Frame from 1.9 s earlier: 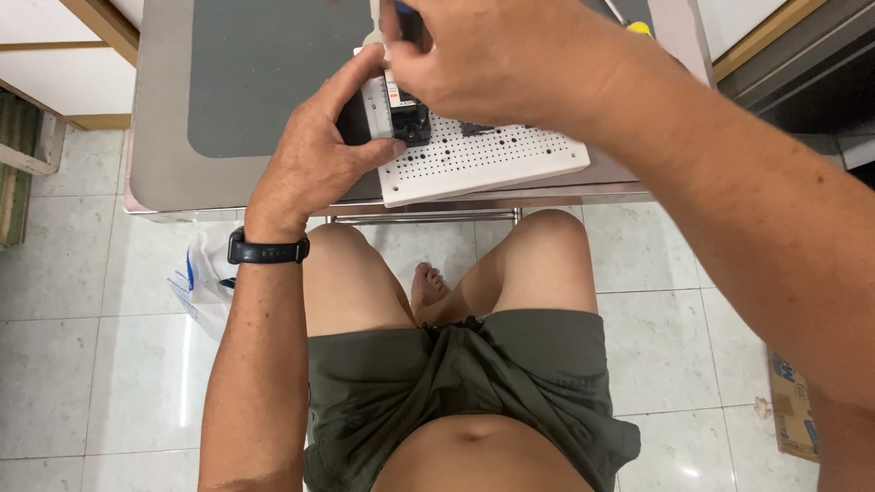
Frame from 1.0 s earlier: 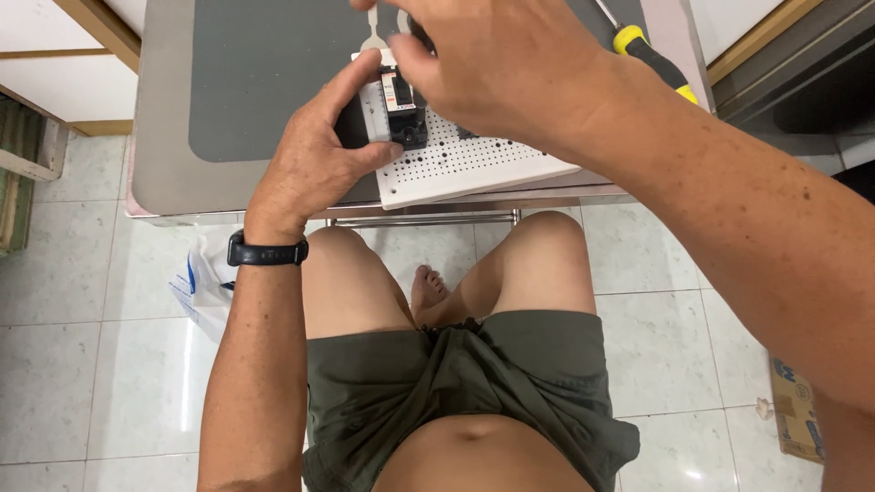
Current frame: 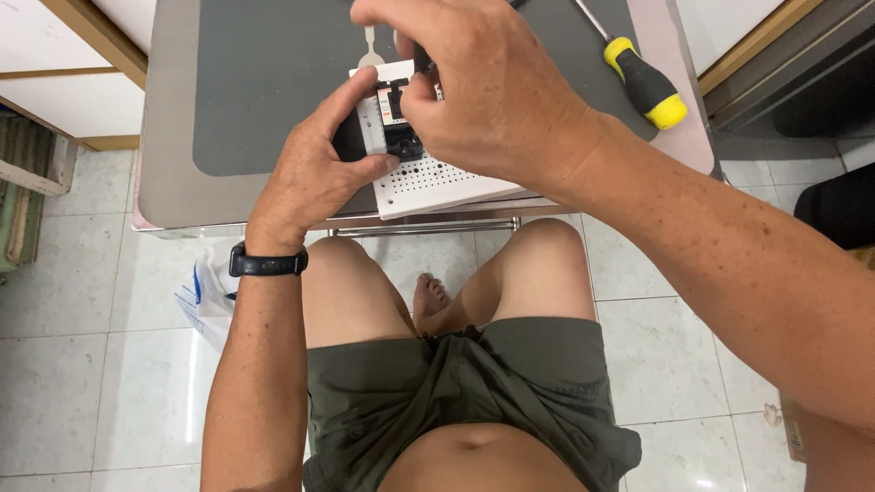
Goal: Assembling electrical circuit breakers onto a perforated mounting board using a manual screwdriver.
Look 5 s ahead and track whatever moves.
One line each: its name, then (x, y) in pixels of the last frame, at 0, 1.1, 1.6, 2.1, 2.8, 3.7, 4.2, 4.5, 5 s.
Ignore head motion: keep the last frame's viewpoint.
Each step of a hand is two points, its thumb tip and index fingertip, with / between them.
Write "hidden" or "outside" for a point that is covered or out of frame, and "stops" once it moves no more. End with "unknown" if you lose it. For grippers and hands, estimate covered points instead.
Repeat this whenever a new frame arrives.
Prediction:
small black screwdriver with blue cap: (422, 57) hidden (411, 62) (425, 67) hidden (430, 68) (436, 55) (462, 40) (545, 66)
right hand: (436, 78)/(367, 30) (399, 58)/(397, 47) (401, 66)/(395, 40) (416, 66)/(382, 29) (403, 61)/(402, 50) (440, 75)/(377, 30) (446, 62)/(375, 11) (466, 19)/(472, 34) (555, 51)/(528, 29)

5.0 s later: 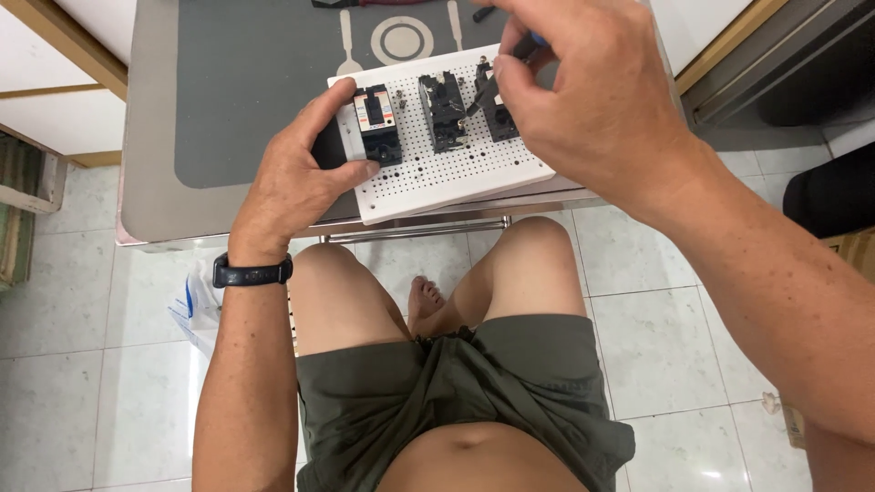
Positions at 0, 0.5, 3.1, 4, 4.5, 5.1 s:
right hand: (518, 51)/(488, 30) (514, 72)/(456, 20) (594, 59)/(573, 36) (488, 66)/(449, 48) (453, 83)/(439, 27) (457, 71)/(464, 50)

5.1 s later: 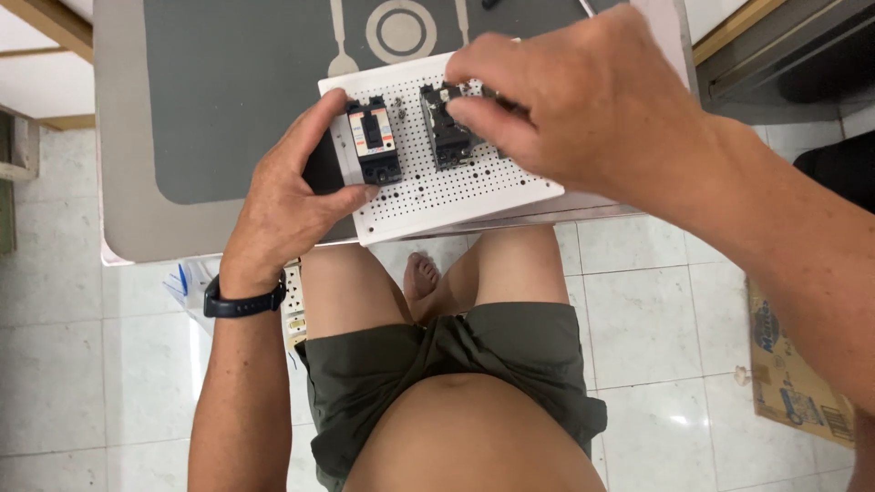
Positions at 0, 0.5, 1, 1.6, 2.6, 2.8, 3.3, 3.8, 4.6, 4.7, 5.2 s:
small black screwdriver with blue cap: (503, 102) (497, 111) (512, 104) (486, 117) (505, 115) (498, 114) (508, 97) (510, 107) (502, 117) (499, 126) (495, 128)
right hand: (461, 99)/(470, 78) (501, 109)/(429, 73) (490, 104)/(452, 64) (470, 109)/(417, 79) (469, 119)/(508, 111) (503, 121)/(447, 83) (456, 94)/(474, 65) (516, 117)/(489, 75) (492, 105)/(458, 80) (514, 122)/(439, 93) (500, 131)/(444, 93)

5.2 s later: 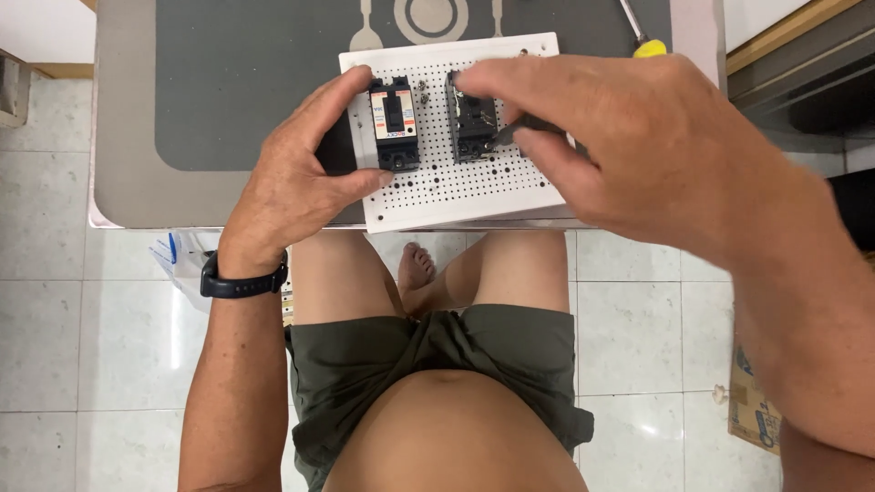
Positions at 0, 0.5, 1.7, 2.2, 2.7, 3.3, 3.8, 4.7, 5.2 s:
small black screwdriver with blue cap: (526, 126) (552, 95) (576, 100) (558, 80) (545, 75) (551, 98) (553, 104) (531, 116) (558, 93)
left hand: (379, 180)/(367, 72) (379, 178)/(365, 71) (391, 176)/(370, 72) (390, 174)/(374, 72) (390, 177)/(369, 74) (388, 176)/(369, 70) (389, 177)/(371, 73) (385, 178)/(370, 73) (362, 158)/(345, 54)
right hand: (530, 130)/(477, 82) (504, 83)/(536, 66) (525, 93)/(578, 90) (493, 63)/(563, 82) (498, 88)/(551, 65) (504, 104)/(544, 90) (501, 85)/(544, 81) (494, 125)/(490, 54) (516, 81)/(527, 44)

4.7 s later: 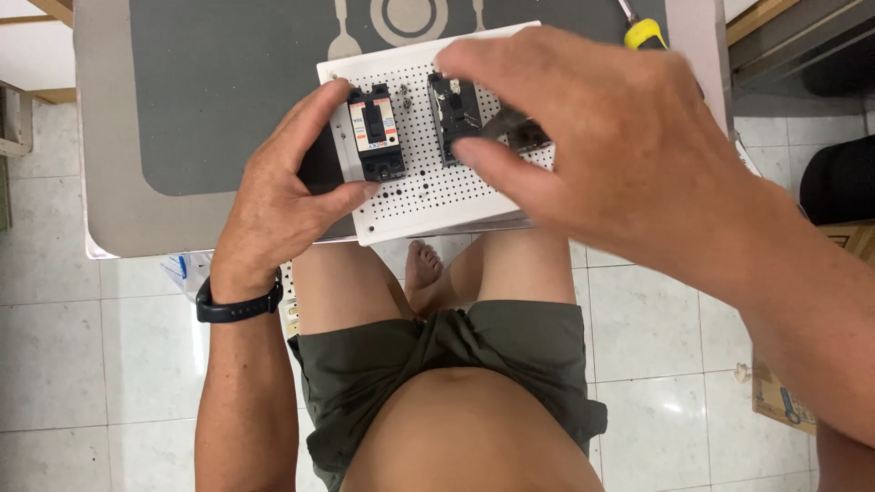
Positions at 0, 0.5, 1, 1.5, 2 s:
small black screwdriver with blue cap: (506, 123) (533, 96) (531, 109) (479, 171) (435, 170)
small metal screw: hidden hidden hidden (408, 212) (374, 210)
left hand: (371, 190)/(344, 85) (345, 172)/(317, 70) (345, 168)/(317, 75) stops
right hand: (470, 134)/(456, 63) (488, 86)/(494, 49) (520, 92)/(479, 36) (463, 153)/(437, 82) (425, 160)/(397, 112)

